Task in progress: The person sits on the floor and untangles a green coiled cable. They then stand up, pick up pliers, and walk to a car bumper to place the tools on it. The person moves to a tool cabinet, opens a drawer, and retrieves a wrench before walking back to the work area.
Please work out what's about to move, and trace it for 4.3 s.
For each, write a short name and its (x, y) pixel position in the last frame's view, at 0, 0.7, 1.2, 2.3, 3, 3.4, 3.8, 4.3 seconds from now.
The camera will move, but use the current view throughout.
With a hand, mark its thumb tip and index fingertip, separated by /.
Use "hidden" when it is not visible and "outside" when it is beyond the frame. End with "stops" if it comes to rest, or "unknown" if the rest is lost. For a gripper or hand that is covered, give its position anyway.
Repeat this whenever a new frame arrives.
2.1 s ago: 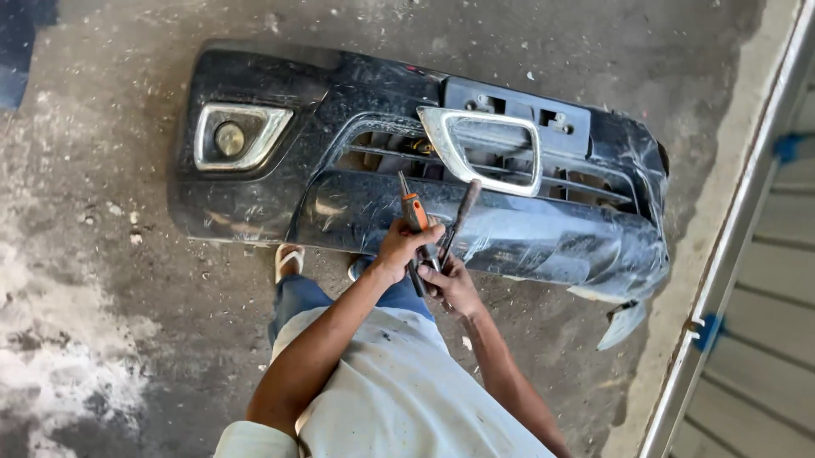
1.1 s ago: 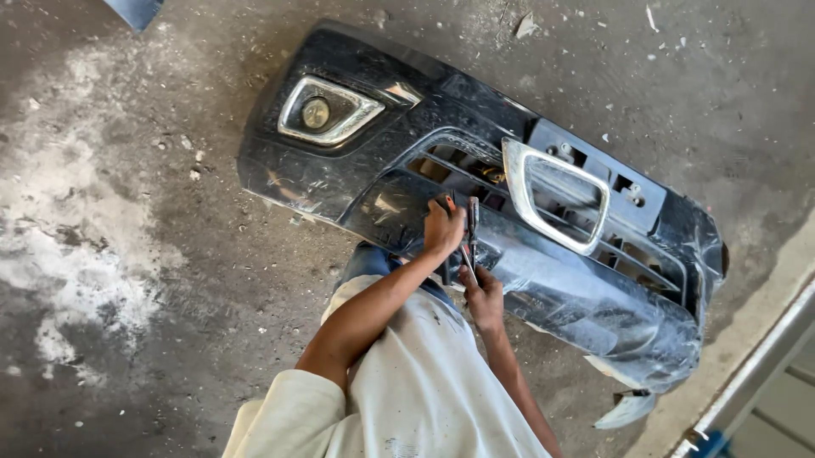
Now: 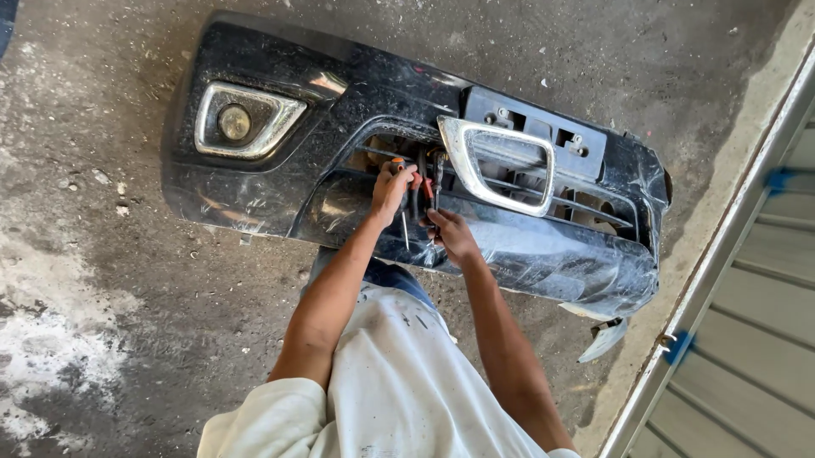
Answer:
orange and black screwdriver: (401, 197) (368, 209) (473, 283) (472, 225) (482, 237) stops
red and black long-nose pliers: (423, 182) (421, 184) (421, 184) (430, 182) (407, 180) (428, 222) (591, 374) (647, 396)
left hand: (412, 169)/(411, 171) (384, 176)/(377, 176) (475, 267)/(463, 247) (439, 210)/(419, 180) (415, 197)/(394, 175) (442, 241)/(424, 222) (585, 393)/(595, 371) (646, 427)/(665, 390)
right hand: (432, 211)/(424, 214) (447, 255)/(458, 239) (477, 315)/(489, 283) (467, 234)/(477, 231) (476, 274)/(492, 255) (504, 325)/(508, 317) (591, 390)/(578, 372) (625, 383)/(611, 376)

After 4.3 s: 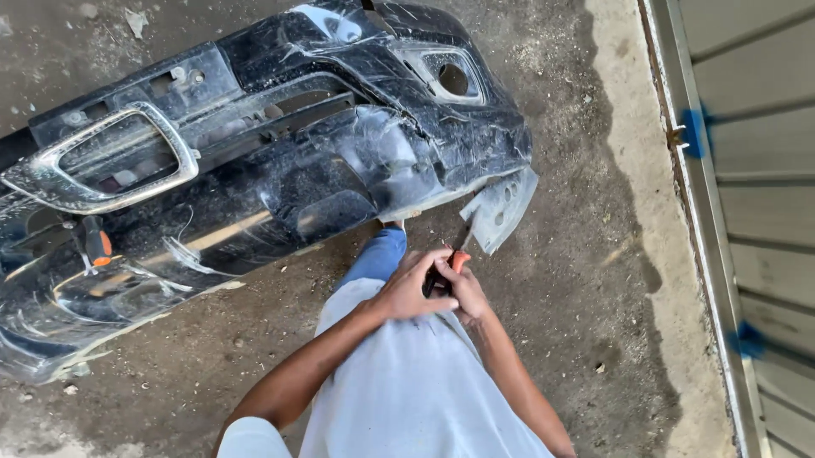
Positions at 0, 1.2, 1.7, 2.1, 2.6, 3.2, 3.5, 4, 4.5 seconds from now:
red and black long-nose pliers: (455, 258) (471, 209) (386, 276) (214, 396) outside outside outside outside outside
left hand: (451, 302)/(445, 241) (442, 179)/(444, 169) (335, 272)/(338, 249) (143, 429)/(148, 405) outside outside outside outside outside
right hand: (440, 258)/(432, 259) (470, 226)/(457, 218) (395, 285)/(380, 280) (237, 395)/(231, 391) outside outside outside outside outside

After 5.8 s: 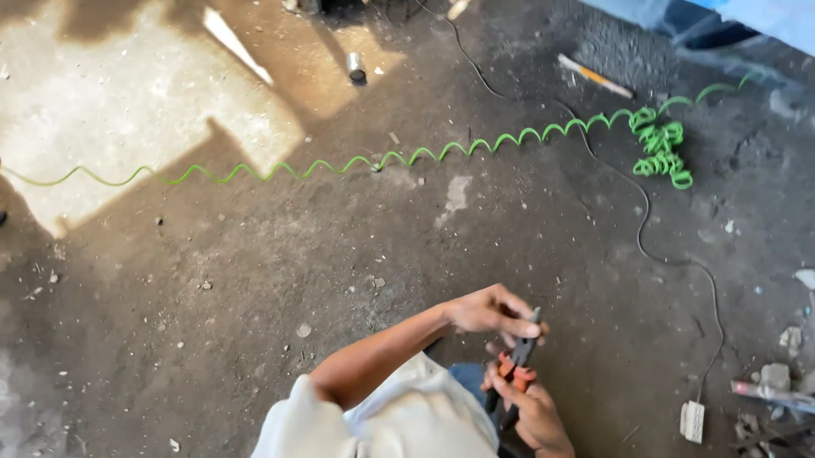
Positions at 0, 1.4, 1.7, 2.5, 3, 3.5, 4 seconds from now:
red and black long-nose pliers: (517, 366) outside outside outside outside outside outside
left hand: (533, 334)/(540, 339) outside outside outside outside outside outside
right hand: (499, 379)/(491, 353) outside outside outside outside outside outside

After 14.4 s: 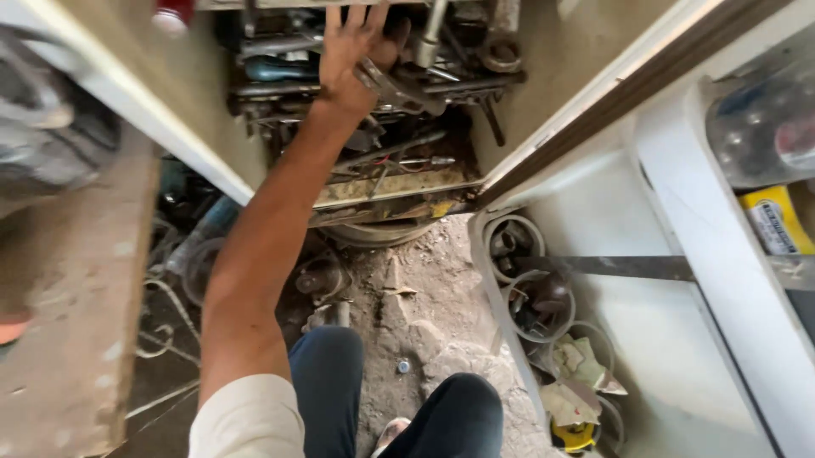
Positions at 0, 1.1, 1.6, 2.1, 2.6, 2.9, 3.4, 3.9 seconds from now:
sticker-covered cabinet door: (675, 293) (675, 293) (675, 293) outside hidden hidden hidden hidden
metal claw hammer: (388, 79) (332, 409) outside hidden hidden hidden outside outside
left hand: (395, 46)/(397, 17) (382, 370)/(369, 357) outside unknown

